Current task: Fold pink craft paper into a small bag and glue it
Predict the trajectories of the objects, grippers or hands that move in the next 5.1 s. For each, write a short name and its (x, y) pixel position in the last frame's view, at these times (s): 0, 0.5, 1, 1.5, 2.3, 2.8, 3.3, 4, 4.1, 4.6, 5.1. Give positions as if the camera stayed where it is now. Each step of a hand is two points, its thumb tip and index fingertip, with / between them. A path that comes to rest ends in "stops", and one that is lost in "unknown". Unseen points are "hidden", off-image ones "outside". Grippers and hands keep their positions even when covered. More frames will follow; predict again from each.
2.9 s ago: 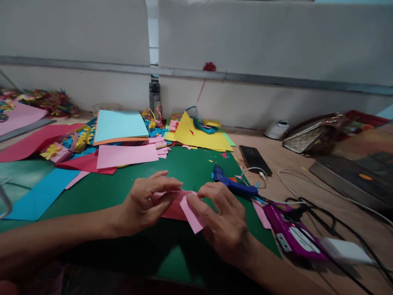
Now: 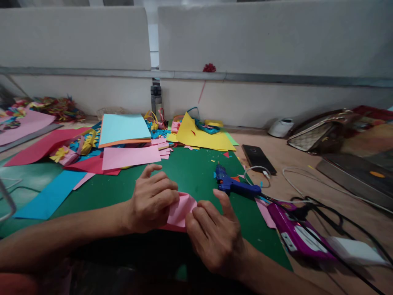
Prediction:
folded pink paper bag: (182, 211) (182, 212) (183, 216) (183, 218) (185, 210) (185, 208) (184, 209) (187, 201) (187, 203) (188, 209) (190, 214)
left hand: (174, 192)/(177, 202) (175, 196)/(179, 204) (176, 198)/(176, 204) (183, 222)/(178, 207) (175, 190)/(178, 200) (178, 194)/(178, 201) (178, 204)/(178, 210) (178, 201)/(182, 205) (178, 201)/(183, 205) (183, 202)/(189, 205) (180, 205)/(193, 190)
right hand: (193, 221)/(188, 221) (190, 221)/(188, 225) (196, 199)/(191, 198) (194, 200)/(192, 208) (201, 198)/(196, 204) (201, 196)/(193, 201) (199, 194)/(191, 199) (201, 195)/(194, 198) (198, 198)/(192, 198) (195, 203)/(190, 207) (194, 202)/(192, 207)

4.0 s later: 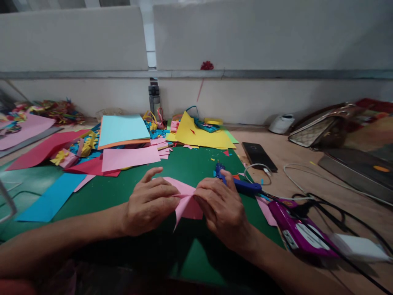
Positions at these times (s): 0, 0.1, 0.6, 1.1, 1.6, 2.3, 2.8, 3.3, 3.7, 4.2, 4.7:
folded pink paper bag: (185, 201) (185, 202) (186, 209) (189, 214) (185, 209) (187, 212) (188, 212) (188, 211) (190, 213) (188, 205) (189, 204)
left hand: (176, 201)/(180, 205) (176, 201)/(181, 205) (181, 202)/(188, 205) (178, 204)/(192, 189) (180, 203)/(187, 208) (184, 203)/(188, 207) (186, 210)/(190, 207) (181, 199)/(185, 205) (182, 201)/(186, 206) (190, 205)/(187, 208) (173, 189)/(174, 198)
right hand: (199, 195)/(193, 197) (196, 198)/(191, 197) (194, 203)/(189, 206) (192, 201)/(190, 206) (195, 203)/(190, 204) (188, 204)/(194, 209) (190, 203)/(194, 210) (189, 206)/(193, 207) (195, 202)/(197, 212) (194, 204)/(192, 212) (199, 198)/(200, 211)

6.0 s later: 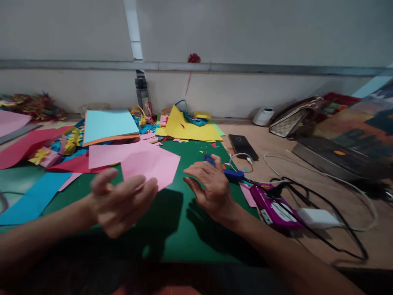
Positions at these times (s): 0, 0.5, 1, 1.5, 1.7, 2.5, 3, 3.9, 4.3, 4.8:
folded pink paper bag: (159, 185) (151, 181) (151, 179) (152, 178) (152, 178) (153, 181) (152, 179) stops
blue hot glue gun: (224, 171) (224, 171) (224, 171) (224, 171) (224, 171) (224, 171) (211, 166) (197, 207) (194, 203) (189, 204)
right hand: (185, 175)/(183, 175) (171, 198)/(170, 198) (163, 200)/(163, 201) (162, 198)/(163, 201) (162, 197)/(164, 201) (185, 197)/(187, 197) (229, 176)/(215, 162) (193, 219)/(189, 207) (190, 214)/(188, 200) (188, 215)/(181, 198)

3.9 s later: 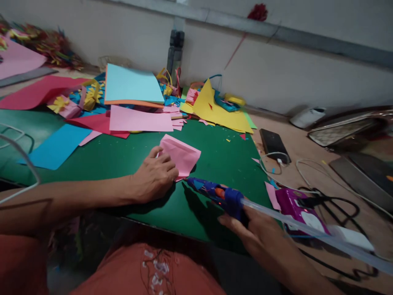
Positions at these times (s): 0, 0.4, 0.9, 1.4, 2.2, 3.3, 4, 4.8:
blue hot glue gun: (222, 197) (219, 192) (216, 194) (212, 197) (215, 197) (236, 157) (249, 163) (249, 163)
left hand: (174, 172)/(170, 177) (175, 171)/(170, 176) (175, 171)/(169, 177) (175, 171)/(170, 177) (175, 173)/(170, 177) (175, 179)/(173, 181) (177, 184)/(180, 181) (174, 190)/(174, 186)
right hand: (222, 210)/(214, 196) (217, 204)/(213, 188) (218, 205)/(209, 185) (214, 208)/(204, 188) (222, 207)/(210, 183) (252, 160)/(245, 151) (199, 185)/(188, 178) (191, 186)/(184, 181)

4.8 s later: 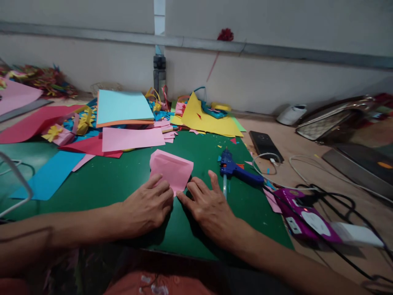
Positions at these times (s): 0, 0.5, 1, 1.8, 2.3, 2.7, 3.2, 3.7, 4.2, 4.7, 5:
folded pink paper bag: (171, 170) (170, 170) (164, 170) (182, 183) (184, 182) (179, 175) (180, 174) (177, 172) (182, 176) (183, 184) (183, 184)
left hand: (169, 206)/(169, 201) (166, 205)/(167, 205) (168, 198)/(173, 197) (157, 147)/(175, 160) (168, 167)/(163, 173) (169, 164)/(163, 170) (169, 163)/(165, 170) (166, 159)/(163, 165) (172, 215)/(173, 203) (172, 225)/(168, 205) (181, 233)/(176, 208)
right hand: (185, 199)/(179, 194) (187, 194)/(185, 192) (183, 184)/(180, 180) (200, 168)/(201, 173) (204, 164)/(202, 157) (175, 205)/(172, 193) (178, 195)/(175, 202) (177, 204)/(170, 196) (177, 200)/(174, 198) (191, 210)/(186, 206) (201, 214)/(193, 205)

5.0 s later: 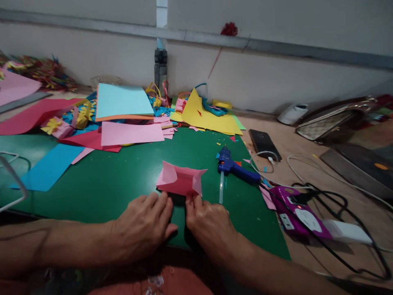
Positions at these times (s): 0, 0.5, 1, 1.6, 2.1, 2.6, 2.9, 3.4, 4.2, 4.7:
blue hot glue gun: (232, 166) (232, 166) (232, 166) (232, 166) (232, 166) (232, 166) (228, 165) (267, 156) (199, 185) (191, 181)
left hand: (177, 226)/(173, 202) (176, 202)/(179, 201) (176, 192)/(181, 193) (178, 193)/(181, 194) (175, 201)/(183, 199) (172, 210)/(181, 205) (170, 208)/(182, 204) (170, 202)/(180, 200) (177, 208)/(180, 206) (176, 211)/(181, 204)
right hand: (198, 208)/(190, 200) (209, 201)/(190, 188) (241, 194)/(231, 185) (198, 188)/(197, 162) (210, 165)/(205, 171) (218, 166)/(216, 166) (246, 174)/(235, 165) (256, 174)/(253, 170) (203, 204)/(193, 195) (193, 197)/(189, 189)

